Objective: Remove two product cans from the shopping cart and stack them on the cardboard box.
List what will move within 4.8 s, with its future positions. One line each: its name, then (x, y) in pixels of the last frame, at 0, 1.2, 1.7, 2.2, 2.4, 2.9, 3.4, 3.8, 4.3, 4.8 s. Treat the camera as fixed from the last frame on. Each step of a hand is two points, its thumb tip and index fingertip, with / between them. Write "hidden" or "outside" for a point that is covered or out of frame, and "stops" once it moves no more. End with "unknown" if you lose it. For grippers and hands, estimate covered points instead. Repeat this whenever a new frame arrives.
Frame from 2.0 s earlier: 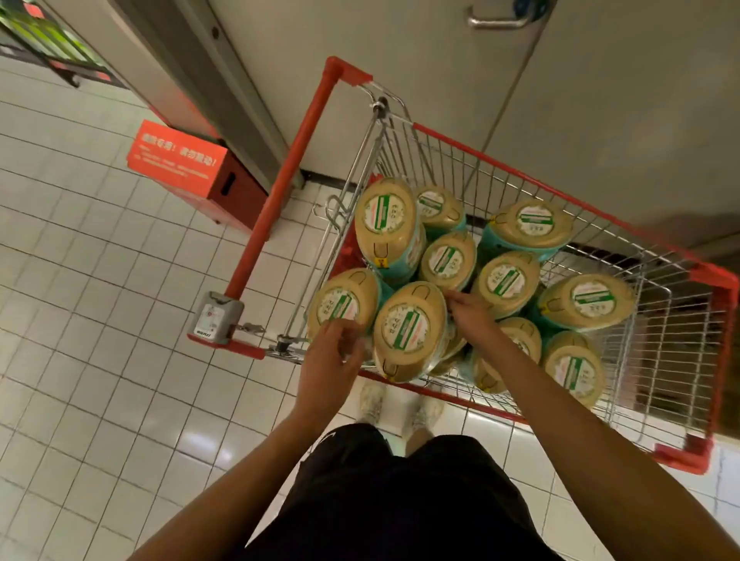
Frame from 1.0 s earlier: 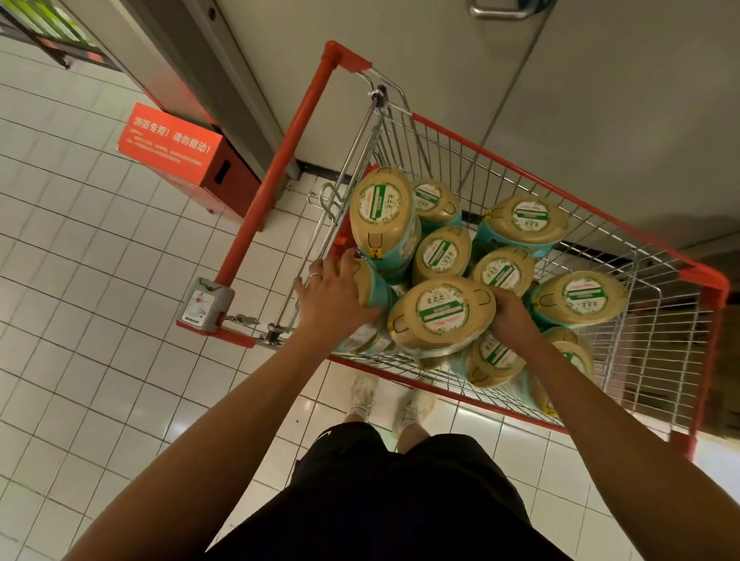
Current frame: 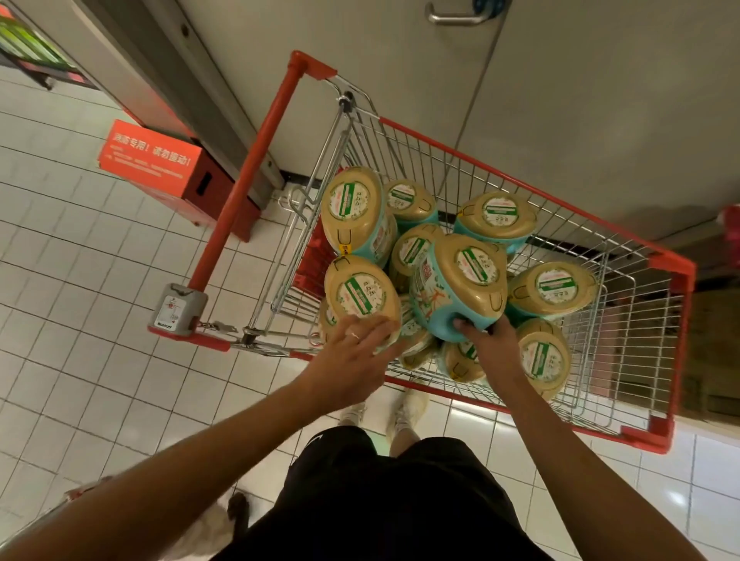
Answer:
teal jug with gold lid: (459, 286) (461, 301) (541, 387) outside outside outside outside outside outside outside
teal jug with gold lid: (362, 297) (353, 301) (438, 322) (649, 474) outside outside outside outside outside outside
left hand: (381, 367)/(403, 337) (372, 330)/(362, 318) (430, 366)/(421, 350) (633, 525)/(590, 488) outside/(703, 552) outside outside outside outside outside
right hand: (456, 321)/(468, 304) (466, 324)/(442, 342) (541, 423)/(515, 396) outside outside outside outside outside outside outside

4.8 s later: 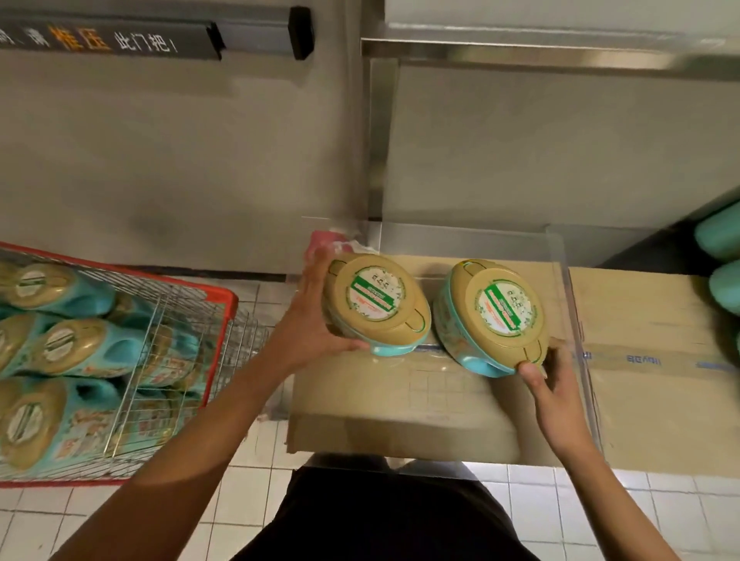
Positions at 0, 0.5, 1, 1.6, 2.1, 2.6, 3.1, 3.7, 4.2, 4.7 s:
teal jug with gold lid: (490, 318) (478, 313) (470, 301) (457, 281) (396, 201) (302, 132) (309, 136) (307, 134) (305, 130) (324, 131)
teal jug with gold lid: (377, 304) (349, 239) (342, 208) (343, 205) (329, 207) (339, 229) stops
left hand: (373, 350)/(331, 248) (348, 284)/(318, 202) (348, 245)/(303, 175) (349, 241)/(298, 171) (325, 236)/(296, 180) (327, 232)/(297, 185) (329, 229)/(299, 181) (327, 230)/(299, 188) (328, 233)/(294, 183) (317, 234)/(293, 189)
right hand: (520, 361)/(524, 339) (463, 341)/(516, 276) (467, 328)/(491, 248) (457, 313)/(471, 224) (401, 238)/(395, 137) (295, 150)/(284, 39) (305, 153)/(288, 37) (300, 159)/(290, 41) (322, 160)/(312, 64) (364, 189)/(399, 93)

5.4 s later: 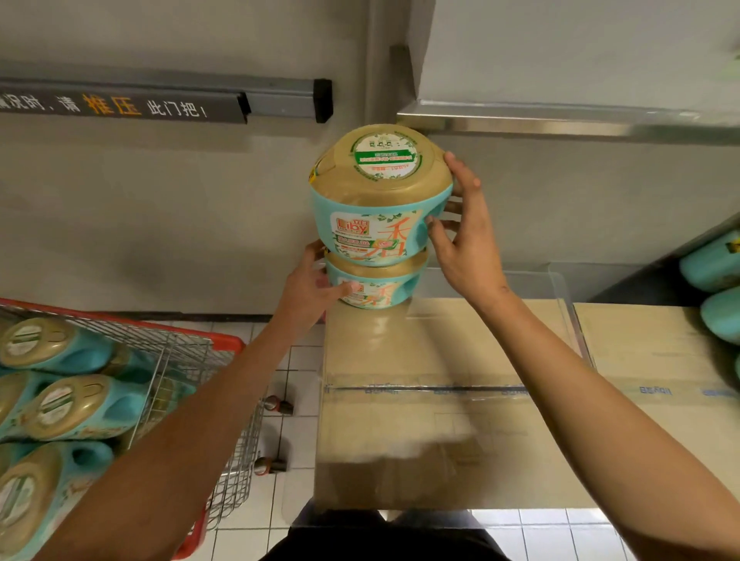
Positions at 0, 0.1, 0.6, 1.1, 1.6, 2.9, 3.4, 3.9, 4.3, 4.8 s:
teal jug with gold lid: (380, 196) (406, 199) (561, 212) (632, 199) (600, 202) outside outside stops
teal jug with gold lid: (376, 282) (391, 286) (503, 292) (563, 280) (554, 290) (664, 275) (680, 276) (680, 280) (672, 282) (670, 278)
left hand: (358, 285)/(333, 245) (376, 290)/(351, 248) (501, 293)/(464, 249) (571, 279)/(534, 235) (575, 297)/(519, 247) (666, 284)/(623, 244) (676, 286)/(624, 248) (664, 296)/(626, 252) (632, 320)/(605, 281) (600, 343)/(602, 344)
right hand: (431, 214)/(451, 160) (451, 213)/(482, 165) (598, 235)/(603, 223) (667, 225)/(661, 214) (653, 222)/(640, 220) (675, 261)/(737, 257) (701, 253)/outside (701, 259)/outside (686, 290)/(733, 284) (710, 374)/(697, 368)

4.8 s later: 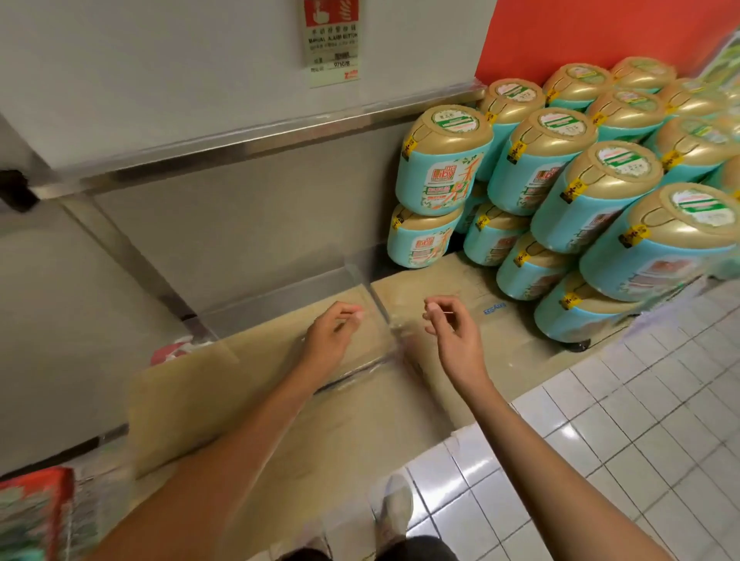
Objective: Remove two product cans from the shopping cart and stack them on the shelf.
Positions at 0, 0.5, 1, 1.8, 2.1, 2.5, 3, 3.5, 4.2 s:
left hand: (361, 315)/(364, 315) (250, 470)/(272, 465) outside unknown
right hand: (432, 305)/(425, 305) (392, 462)/(381, 459) outside outside outside outside outside outside outside

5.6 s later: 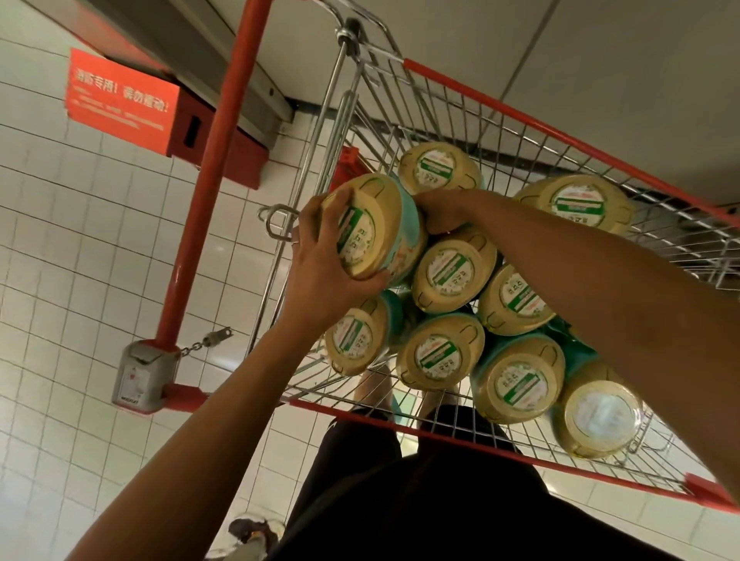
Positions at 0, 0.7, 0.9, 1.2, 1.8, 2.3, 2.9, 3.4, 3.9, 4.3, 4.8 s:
teal jug with gold lid: (372, 229) (373, 173) (448, 204) (487, 236) (476, 215) (546, 242) (596, 319) outside outside outside outside
teal jug with gold lid: hidden (448, 248) (465, 293) (467, 309) (476, 306) (481, 371) (531, 482) outside outside outside outside
left hand: (387, 274)/(346, 192) (359, 256)/(337, 70) (421, 290)/(437, 115) (468, 339)/(513, 164) (486, 323)/(417, 162) (563, 357)/(479, 164) (618, 480)/(548, 226) outside outside outside outside
right hand: (423, 235)/(403, 216) (477, 246)/(456, 219) (513, 278)/(493, 239) (523, 297)/(503, 251) (514, 291)/(513, 252) (533, 382)/(523, 343) (547, 531)/(560, 506) outside outside outside outside

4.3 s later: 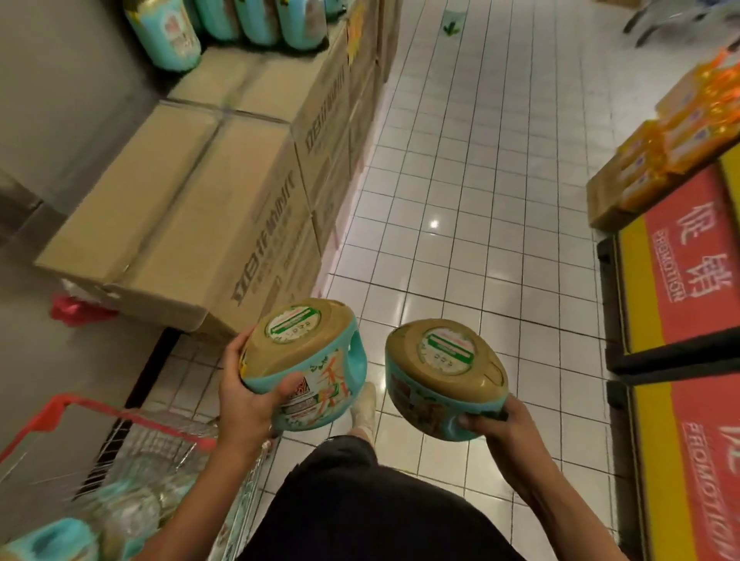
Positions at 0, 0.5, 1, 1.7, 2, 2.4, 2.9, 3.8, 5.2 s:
teal jug with gold lid: (303, 363) (342, 168) (364, 83) (244, 20) (198, 11) (199, 47) (197, 43) (185, 22) outside
teal jug with gold lid: (446, 379) (456, 213) (449, 107) (326, 26) (269, 35) (260, 47) (259, 51) (206, 18) outside
left hand: (300, 378)/(259, 327) (340, 169)/(307, 140) (365, 73)/(330, 72) (254, 35)/(209, 6) (207, 13)/(153, 4) (206, 38)/(159, 58) (194, 29)/(156, 58) (183, 14)/(142, 32) outside
right hand: (460, 422)/(462, 385) (466, 236)/(467, 223) (467, 115)/(462, 112) (351, 20)/(339, 29) (295, 23)/(278, 29) (287, 42)/(261, 29) (290, 72)/(290, 83) (220, 17)/(225, 42) outside

